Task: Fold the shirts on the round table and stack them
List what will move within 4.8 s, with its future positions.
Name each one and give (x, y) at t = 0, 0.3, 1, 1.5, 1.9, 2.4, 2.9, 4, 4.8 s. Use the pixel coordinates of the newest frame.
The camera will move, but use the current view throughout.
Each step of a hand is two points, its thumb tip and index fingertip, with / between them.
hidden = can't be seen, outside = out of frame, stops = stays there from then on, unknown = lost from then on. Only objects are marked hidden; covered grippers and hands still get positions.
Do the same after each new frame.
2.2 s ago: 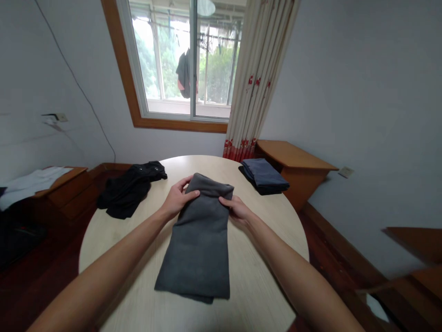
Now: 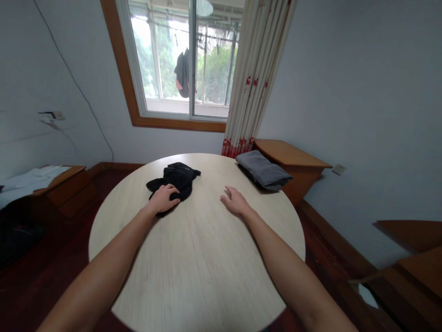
black polo shirt: (176, 183) (201, 208) (189, 203) (194, 206) (196, 224) (204, 212) (204, 213) (194, 192) (195, 188)
left hand: (179, 200)/(179, 196) (194, 212)/(195, 207) (144, 177)/(142, 176) (175, 188)/(175, 184) (179, 213)/(182, 207) (162, 183)/(165, 180) (154, 178)/(151, 176) (185, 228)/(192, 218) (178, 205)/(179, 195)
right hand: (222, 196)/(224, 187) (229, 199)/(223, 186) (246, 194)/(243, 187) (234, 192)/(235, 195) (248, 189)/(246, 186) (265, 178)/(268, 180) (274, 167)/(278, 172) (220, 206)/(216, 200) (232, 193)/(236, 185)

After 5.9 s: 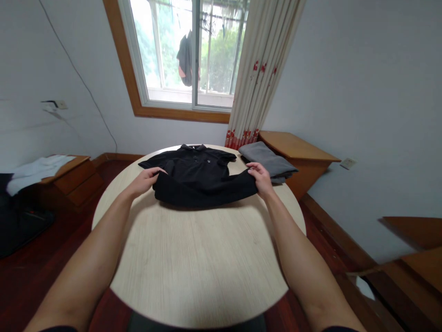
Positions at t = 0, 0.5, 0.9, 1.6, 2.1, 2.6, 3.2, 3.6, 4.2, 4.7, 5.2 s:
black polo shirt: (198, 181) (200, 204) (203, 203) (199, 204) (201, 214) (202, 219) (200, 218) (201, 223) (200, 217) (197, 213) (196, 205)
left hand: (166, 177)/(168, 179) (166, 190)/(158, 192) (181, 199)/(181, 185) (162, 222)/(162, 204) (131, 248)/(136, 230) (202, 211)/(200, 200) (167, 207)/(165, 196) (168, 186)/(165, 180) (160, 174)/(156, 172) (173, 169)/(167, 167) (170, 161)/(162, 158)
right hand: (247, 172)/(245, 167) (255, 198)/(252, 193) (247, 198)/(242, 194) (252, 205)/(252, 197) (272, 225)/(270, 223) (202, 210)/(203, 198) (238, 206)/(242, 195) (229, 194)/(231, 187) (234, 176)/(236, 174) (225, 170)/(228, 167) (223, 162)/(230, 160)

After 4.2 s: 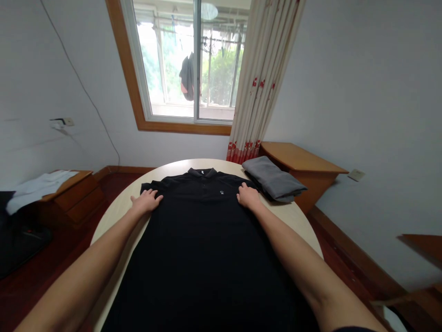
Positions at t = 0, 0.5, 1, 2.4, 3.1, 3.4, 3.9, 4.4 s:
black polo shirt: (204, 242) (201, 236) (199, 226) (199, 238) (196, 237) (196, 239) (197, 242) (201, 238)
left hand: (162, 194)/(158, 191) (175, 188)/(169, 185) (172, 179)/(164, 175) (186, 204)/(182, 196) (157, 199)/(155, 202) unknown
right hand: (239, 194)/(241, 192) (229, 188)/(232, 184) (227, 179)/(233, 175) (220, 201)/(224, 193) (230, 215)/(235, 207) (225, 210)/(229, 206) stops

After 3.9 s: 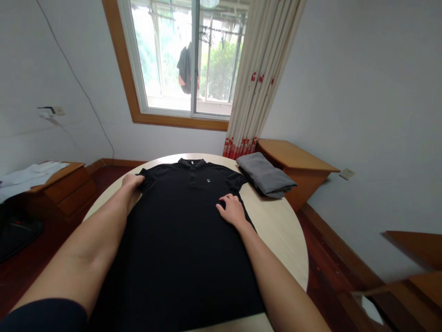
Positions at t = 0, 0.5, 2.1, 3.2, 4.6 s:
black polo shirt: (188, 235) (192, 231) (197, 226) (192, 221) (193, 220)
left hand: (145, 178)/(142, 179) (173, 175)/(170, 173) (182, 182)/(177, 176) (182, 182)/(178, 176) (147, 217)/(138, 213)
right hand: (217, 205)/(219, 201) (218, 205)/(219, 201) (231, 173)/(233, 175) (206, 180)/(211, 174) (222, 211)/(225, 205)

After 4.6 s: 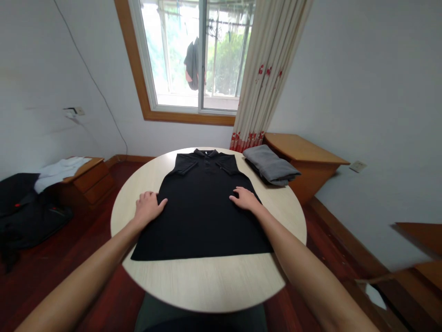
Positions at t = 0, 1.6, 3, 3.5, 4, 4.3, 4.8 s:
black polo shirt: (204, 203) (217, 201) (219, 196) (220, 189) (219, 196) (220, 190) (216, 197)
left hand: (166, 199)/(157, 197) (192, 148)/(189, 149) (199, 154)/(196, 153) unknown
right hand: (230, 196)/(233, 191) (201, 218)/(193, 212) (213, 220)/(204, 222) (212, 221)/(204, 223) (214, 219)/(205, 222) (214, 217)/(205, 219) (214, 217)/(205, 217)

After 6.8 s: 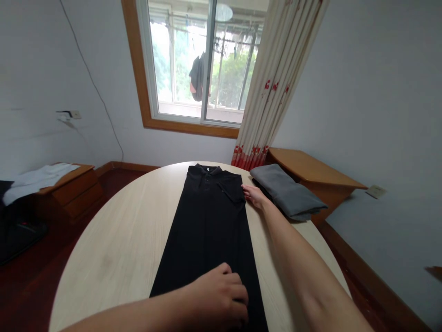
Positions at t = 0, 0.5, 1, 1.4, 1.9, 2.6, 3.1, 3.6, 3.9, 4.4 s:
black polo shirt: (211, 238) (208, 231) (205, 230) (204, 228) (206, 233) (209, 247) (209, 227) (207, 221) (208, 247) (208, 251)
left hand: (242, 331)/(241, 323) (238, 322)/(234, 315) (228, 319)/(211, 312) (229, 297)/(237, 295) outside/(253, 294) (168, 268)/(187, 263) (187, 201)/(185, 205) (186, 237)/(182, 223) (175, 294)/(175, 279) (186, 204)/(181, 198)
right hand: (241, 186)/(239, 187) (230, 174)/(228, 174) (214, 177)/(214, 176) (209, 182)/(216, 177) (213, 198)/(214, 191) (247, 268)/(230, 260) (238, 207)/(240, 215) (231, 239)/(234, 234) (247, 275)/(248, 274) (226, 210)/(227, 206)

